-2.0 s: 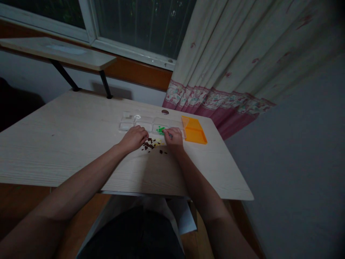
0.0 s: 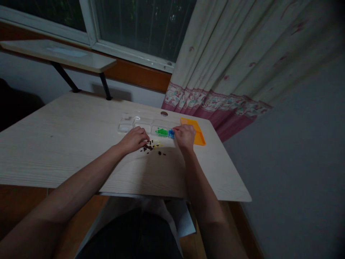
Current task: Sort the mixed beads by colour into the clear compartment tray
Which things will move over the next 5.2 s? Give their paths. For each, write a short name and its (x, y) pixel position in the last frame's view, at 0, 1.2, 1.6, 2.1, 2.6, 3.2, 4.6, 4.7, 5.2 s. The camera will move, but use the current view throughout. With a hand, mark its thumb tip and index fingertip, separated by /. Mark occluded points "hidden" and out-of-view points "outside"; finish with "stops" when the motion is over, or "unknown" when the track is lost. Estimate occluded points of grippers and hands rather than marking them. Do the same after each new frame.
white bead: (173, 129) hidden (191, 137) stops
yellow bead: hidden hidden hidden hidden hidden hidden (130, 120) (124, 119) (125, 127)
left hand: (147, 142)/(149, 141) (148, 142)/(148, 142) (147, 140)/(147, 141) (149, 142)/(150, 143) (150, 143)/(152, 143) (150, 144)/(153, 143) (131, 120)/(129, 120) (124, 118)/(122, 118) (125, 121)/(124, 120)
right hand: (174, 129)/(173, 130) (198, 127)/(196, 126) (164, 135)/(163, 135) (156, 146)/(155, 146) (158, 143)/(156, 143) (158, 143)/(157, 144) (158, 139)/(156, 139) stops

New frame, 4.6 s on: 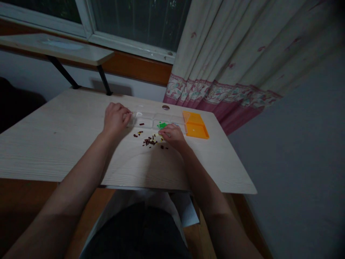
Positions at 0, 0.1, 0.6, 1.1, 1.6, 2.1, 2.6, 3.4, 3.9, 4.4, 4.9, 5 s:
yellow bead: (131, 115) (125, 114) (128, 123) stops
white bead: hidden hidden hidden hidden hidden hidden hidden hidden (158, 138) (173, 129) (188, 121) hidden
left hand: (132, 115)/(130, 115) (125, 113)/(123, 113) (127, 116)/(125, 115) (138, 136)/(139, 134) (143, 135)/(143, 136) (143, 128)/(141, 128) (140, 122)/(138, 123) (141, 123)/(139, 125) (141, 123)/(139, 125) (140, 121)/(138, 123) stops
right hand: (160, 133)/(158, 133) (160, 132)/(159, 133) (161, 132)/(160, 133) (161, 133)/(159, 134) (155, 143)/(154, 139) (155, 142)/(152, 140) (156, 140)/(154, 140) (158, 138)/(156, 140) (160, 137)/(159, 138) (194, 127)/(193, 127) (192, 120)/(188, 120) (188, 120)/(184, 121)

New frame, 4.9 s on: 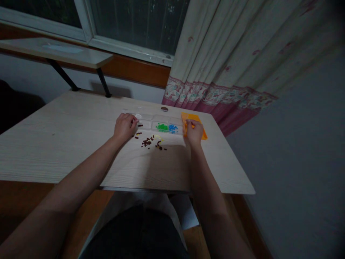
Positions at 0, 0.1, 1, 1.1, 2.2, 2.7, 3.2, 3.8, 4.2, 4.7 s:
white bead: (187, 122) hidden hidden hidden (192, 132) (192, 132) (192, 132) (192, 132) (192, 132) hidden
white bead: hidden hidden hidden hidden hidden hidden hidden (160, 138) (164, 129) (188, 120)
left hand: (138, 121)/(136, 122) (138, 121)/(137, 122) (136, 135)/(137, 137) (135, 137)/(137, 137) (143, 141)/(146, 141) (144, 142)/(143, 138) (146, 139)/(145, 137) (148, 136)/(145, 136) (137, 120)/(138, 124) (135, 119)/(134, 119)
right hand: (190, 121)/(186, 121) (186, 122)/(182, 122) (173, 125)/(170, 125) (173, 125)/(170, 126) (162, 138)/(160, 138) (161, 138)/(161, 139) (161, 136)/(161, 139) (163, 138)/(160, 139) (165, 130)/(163, 130) (189, 120)/(187, 118)

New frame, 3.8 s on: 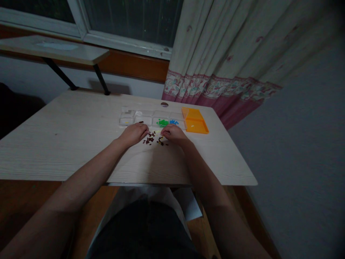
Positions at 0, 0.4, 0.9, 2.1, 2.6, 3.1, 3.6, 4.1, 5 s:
white bead: (161, 133) (165, 124) (189, 114) hidden (191, 125) stops
left hand: (149, 132)/(146, 133) (137, 116)/(138, 120) (135, 115)/(134, 115) (137, 118)/(139, 115) (146, 131)/(150, 129) (137, 129)/(141, 127) (139, 132)/(139, 131) (147, 133)/(145, 133) (151, 133)/(148, 133)
right hand: (164, 134)/(161, 135) (165, 125)/(163, 125) (190, 114)/(187, 112) (190, 117)/(187, 118) (163, 126)/(162, 126) (159, 132)/(157, 131) stops

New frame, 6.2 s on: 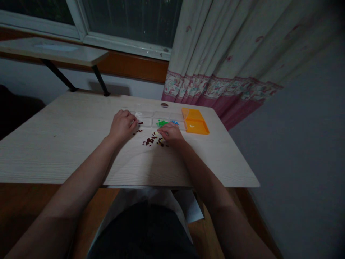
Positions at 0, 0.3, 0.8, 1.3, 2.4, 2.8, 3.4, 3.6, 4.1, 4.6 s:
left hand: (138, 121)/(136, 122) (146, 132)/(149, 129) (149, 135)/(153, 133) (151, 136)/(151, 135) (151, 135)/(150, 133) (151, 134)/(149, 134) (151, 127)/(149, 128) (152, 129)/(149, 129) (151, 127)/(151, 126) (145, 127)/(148, 125)
right hand: (160, 132)/(158, 132) (159, 132)/(157, 132) (159, 134)/(156, 132) (158, 134)/(157, 133) (159, 132)/(158, 133) (159, 133)/(158, 132) (154, 131)/(153, 128) (153, 131)/(152, 129) (155, 130)/(154, 130) (193, 120)/(191, 123)

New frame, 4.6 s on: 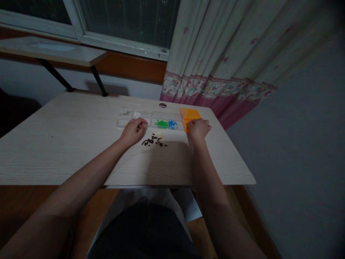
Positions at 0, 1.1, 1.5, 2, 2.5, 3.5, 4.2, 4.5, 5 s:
left hand: (144, 127)/(146, 125) (148, 135)/(151, 132) stops
right hand: (191, 120)/(190, 123) (178, 118)/(175, 119) (163, 129)/(162, 129) (164, 138)/(162, 139) (167, 136)/(163, 135) (165, 135)/(162, 135) (165, 135)/(163, 135) (165, 135)/(163, 135) (162, 133)/(161, 134)

